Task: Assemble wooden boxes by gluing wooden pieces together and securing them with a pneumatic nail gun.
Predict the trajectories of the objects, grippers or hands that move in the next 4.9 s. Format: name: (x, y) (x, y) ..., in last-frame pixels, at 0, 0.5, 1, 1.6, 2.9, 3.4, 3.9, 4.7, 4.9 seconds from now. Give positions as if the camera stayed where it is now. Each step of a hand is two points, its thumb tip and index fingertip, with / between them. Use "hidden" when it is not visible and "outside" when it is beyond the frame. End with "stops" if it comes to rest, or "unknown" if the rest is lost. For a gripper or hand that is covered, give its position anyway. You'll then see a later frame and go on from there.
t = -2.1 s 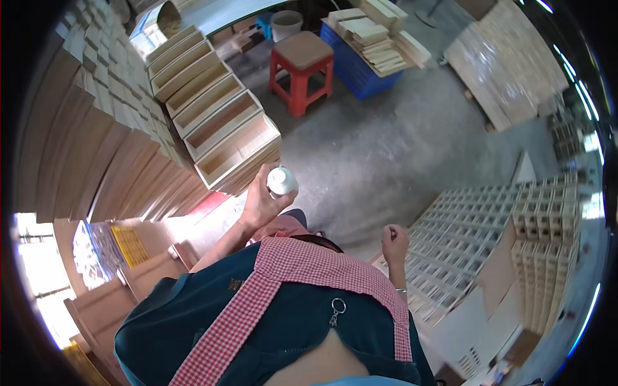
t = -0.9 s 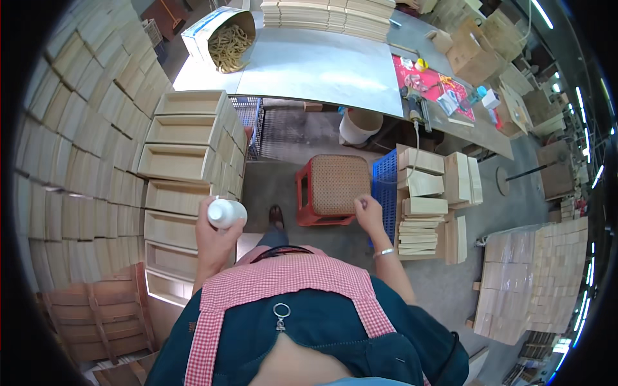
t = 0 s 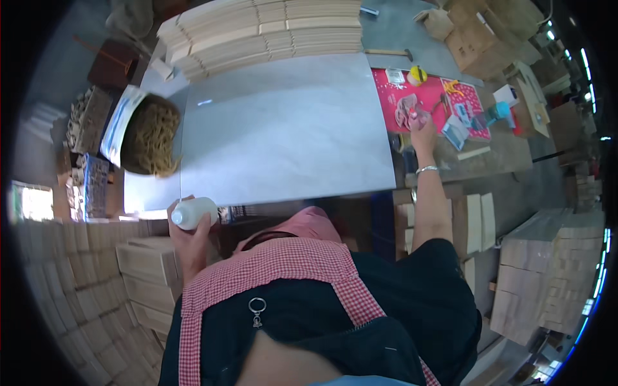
white glue bottle: (195, 213) (251, 101) (305, 76) (281, 78) (269, 81) (272, 88) (266, 89) (257, 96) (256, 104)
red nozzle cap: (413, 115) (411, 118) (331, 46) (284, 56) (278, 68) (279, 73) (274, 85) (261, 90) (259, 97)
left hand: (208, 220)/(187, 201) (262, 108)/(247, 88) (309, 87)/(302, 65) (291, 88)/(278, 70) (284, 88)/(268, 60) (282, 99)/(282, 70) (282, 113)/(290, 91) (272, 91)/(293, 95) (278, 90)/(288, 99)
right hand: (417, 119)/(423, 118) (409, 117)/(413, 123) (323, 53)/(327, 42) (271, 68)/(275, 51) (264, 75)/(285, 70) (268, 81)/(283, 68) (256, 90)/(280, 83) (251, 91)/(277, 86) (251, 99)/(275, 94)

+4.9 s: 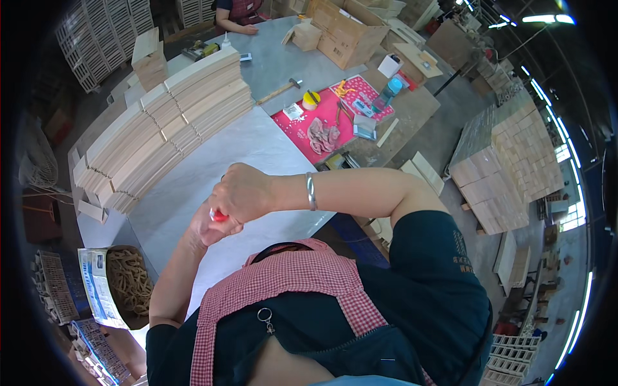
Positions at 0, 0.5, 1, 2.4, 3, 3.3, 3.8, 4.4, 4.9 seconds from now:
white glue bottle: (214, 217) (226, 197) (236, 185) (259, 207) (220, 252) (215, 257) (221, 255) (226, 246) (211, 226)
red nozzle cap: (219, 215) (222, 179) (239, 164) (254, 198) (213, 250) (202, 254) (208, 252) (209, 244) (196, 221)
pink cloth rag: (323, 136) (323, 136) (323, 136) (228, 177) (276, 173) (249, 241) (252, 251) (330, 236) hidden
left hand: (224, 195)/(237, 199) (216, 179)/(228, 175) (229, 171)/(239, 166) (248, 195)/(257, 194) (211, 244)/(222, 239) (206, 250)/(216, 243) (212, 247)/(224, 243) (221, 236)/(230, 234) (208, 216)/(219, 212)
right hand: (218, 223)/(231, 206) (215, 181)/(232, 180) (235, 165)/(249, 170) (231, 178)/(237, 174) (278, 193)/(274, 182) (260, 249)/(253, 242) (263, 261)/(256, 253) (326, 247)/(327, 239) (320, 216)/(310, 216)

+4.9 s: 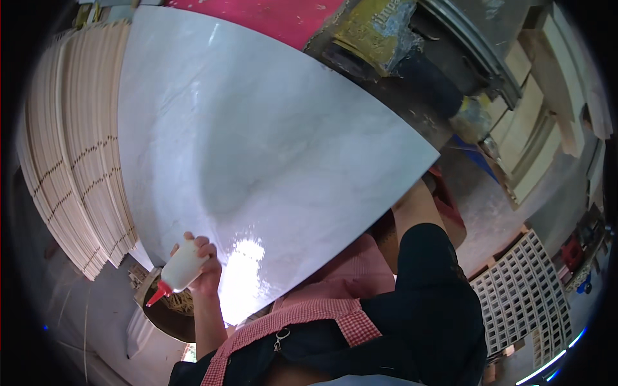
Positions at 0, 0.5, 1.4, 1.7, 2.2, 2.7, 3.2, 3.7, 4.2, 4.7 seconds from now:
white glue bottle: (184, 266) (177, 261) (186, 259) (184, 263) (189, 264) (194, 264) (195, 286) (199, 316) (207, 317) (207, 326)
red nozzle cap: (160, 291) (154, 288) (164, 286) (163, 292) (169, 292) (176, 292) (181, 310) (193, 335) (203, 333) (209, 342)
pink cloth rag: hidden hidden hidden hidden hidden hidden (456, 171) (233, 258) (269, 195) (264, 200)
left hand: (177, 246)/(185, 234) (168, 240)/(176, 227) (176, 243)/(183, 230) (176, 244)/(182, 232) (181, 244)/(184, 232) (183, 247)/(187, 237) (184, 273)/(186, 263) (187, 307)/(186, 298) (197, 311)/(194, 303) (198, 322)/(193, 315)
right hand: (386, 111)/(369, 110) (389, 134)/(377, 134) (405, 140)/(381, 146) (419, 140)/(389, 132) (375, 145)/(335, 147) (403, 136)/(369, 125) (451, 195)/(453, 186) (251, 261)/(239, 252) (276, 232)/(252, 222) (267, 236)/(247, 232)

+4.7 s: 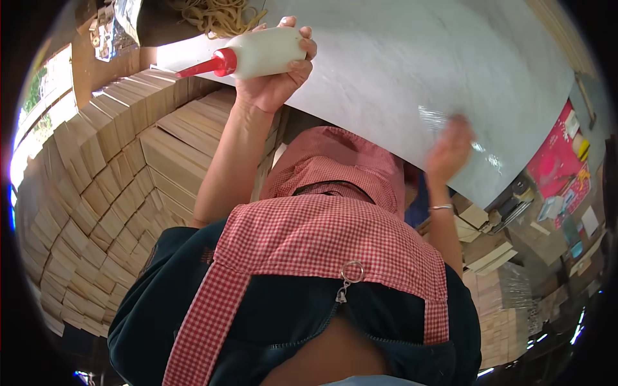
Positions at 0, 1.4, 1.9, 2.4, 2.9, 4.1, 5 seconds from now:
white glue bottle: (266, 52) hidden (358, 83) (433, 100) (455, 77) (487, 56) (432, 105)
red nozzle cap: (214, 64) hidden (334, 74) (415, 62) (475, 61) hidden (434, 144)
pink cloth rag: (458, 123) (534, 45) (550, 92) (491, 84) (563, 120) (522, 74) (527, 120)
right hand: (439, 129)/(442, 113) (517, 42)/(523, 32) (533, 91)/(541, 77) (476, 81)/(493, 66) (582, 121)/(572, 97) (510, 65)/(521, 68) (510, 115)/(520, 109)

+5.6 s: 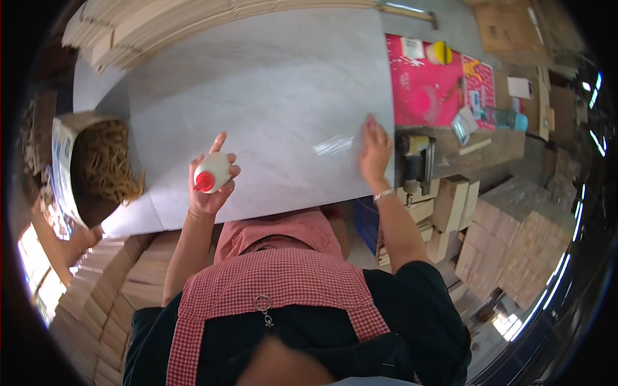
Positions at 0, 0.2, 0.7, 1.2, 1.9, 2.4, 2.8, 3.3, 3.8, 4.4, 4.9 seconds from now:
white glue bottle: (213, 172) (234, 157) (336, 123) (409, 79) (425, 80) stops
red nozzle cap: (204, 181) (227, 163) (347, 106) (415, 62) (422, 58) stops
pink cloth rag: (371, 124) (397, 100) (435, 108) stops
red plastic stool with brown seat: (338, 232) (338, 232) (338, 232) (338, 232) (338, 232) (328, 239) (339, 244) (328, 230) hidden hidden hidden
left hand: (206, 154)/(226, 135) (227, 138)/(248, 123) (328, 106)/(345, 110) (339, 145)/(338, 145) (290, 167)/(289, 163) (286, 204)/(293, 189) (280, 212)/(287, 199) (284, 205)/(292, 196) (289, 197)/(296, 181) (274, 171)/(273, 162) (210, 198)/(202, 189)
right hand: (360, 145)/(357, 127) (397, 116)/(401, 99) (378, 121)/(392, 90) (400, 79)/(414, 74) (375, 209)/(380, 207) (318, 183)/(320, 178) (325, 182)/(326, 190) (298, 177)/(306, 181) (260, 187)/(270, 185) (367, 192)/(368, 180) outside

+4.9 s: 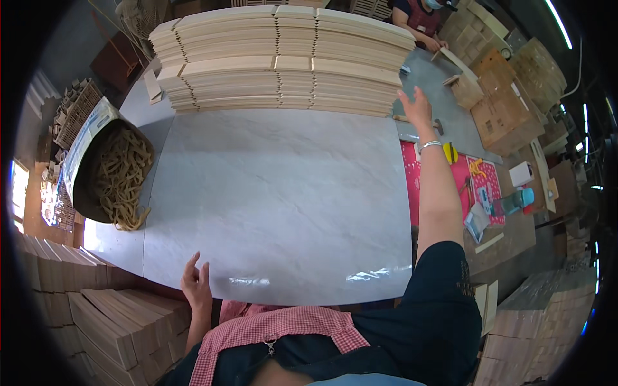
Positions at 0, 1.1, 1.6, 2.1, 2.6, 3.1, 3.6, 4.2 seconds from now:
bunch of grooved wooden boards: (280, 67) (280, 67) (280, 67) (280, 67) (285, 82) (281, 191) (287, 197) (288, 206)
pneumatic nail gun: (436, 254) (436, 254) (436, 254) (436, 254) (436, 254) (436, 254) (432, 247) (462, 240)
left hand: (204, 268)/(199, 256) (213, 263)/(204, 245) (226, 252)/(216, 233) (229, 244)/(220, 226) (243, 67)/(246, 84) (232, 191)/(235, 192) (244, 203)/(248, 206) (246, 220)/(250, 224)
right hand: (399, 93)/(414, 89) (403, 75)/(407, 92) (401, 73)/(406, 90) (403, 71)/(406, 89) (411, 87)/(410, 107) (416, 207)/(420, 210) (423, 262)/(436, 254) (451, 254)/(462, 251)

